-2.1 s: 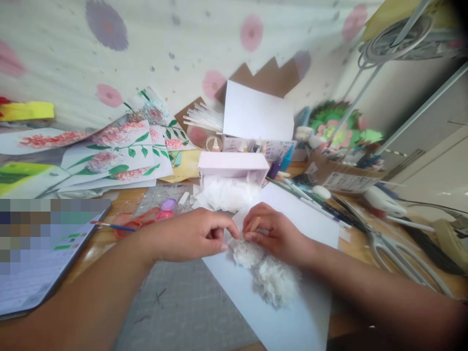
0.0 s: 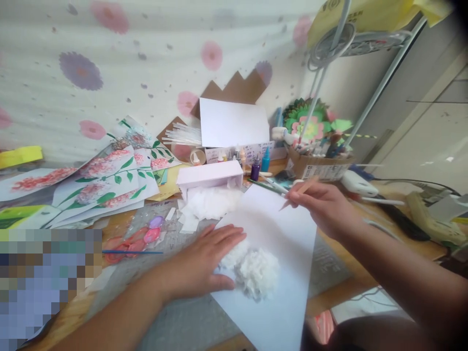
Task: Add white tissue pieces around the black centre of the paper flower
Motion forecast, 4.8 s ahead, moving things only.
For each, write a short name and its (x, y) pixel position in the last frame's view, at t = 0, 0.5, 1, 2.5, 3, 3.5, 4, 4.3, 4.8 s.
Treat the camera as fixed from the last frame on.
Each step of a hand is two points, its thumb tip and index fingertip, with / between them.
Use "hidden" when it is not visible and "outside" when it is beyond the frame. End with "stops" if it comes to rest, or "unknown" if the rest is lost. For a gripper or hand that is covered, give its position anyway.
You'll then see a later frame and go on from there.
thin wooden stick: (298, 193) (299, 200) hidden (372, 239) (328, 259) (246, 233) (247, 232) stops
white paper sheet with tissue flowers: (269, 263) (269, 263) (277, 264) (277, 284) (272, 279) stops
left hand: (233, 283)/(244, 233) (226, 234)/(230, 226) (235, 259)/(238, 238) outside outside/(191, 335) (224, 249)/(228, 249) (222, 254)/(232, 254) (223, 256)/(229, 261) (220, 253)/(228, 250)

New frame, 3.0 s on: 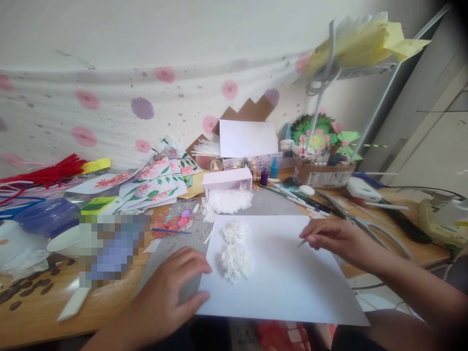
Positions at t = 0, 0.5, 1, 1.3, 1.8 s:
thin wooden stick: (311, 237) (252, 219) stops
left hand: (206, 289)/(213, 276) (236, 233)/(238, 232) (234, 236)/(241, 236) (235, 237)/(239, 241) (233, 231)/(239, 230)
right hand: (306, 238)/(304, 245) (251, 223)/(255, 226) stops

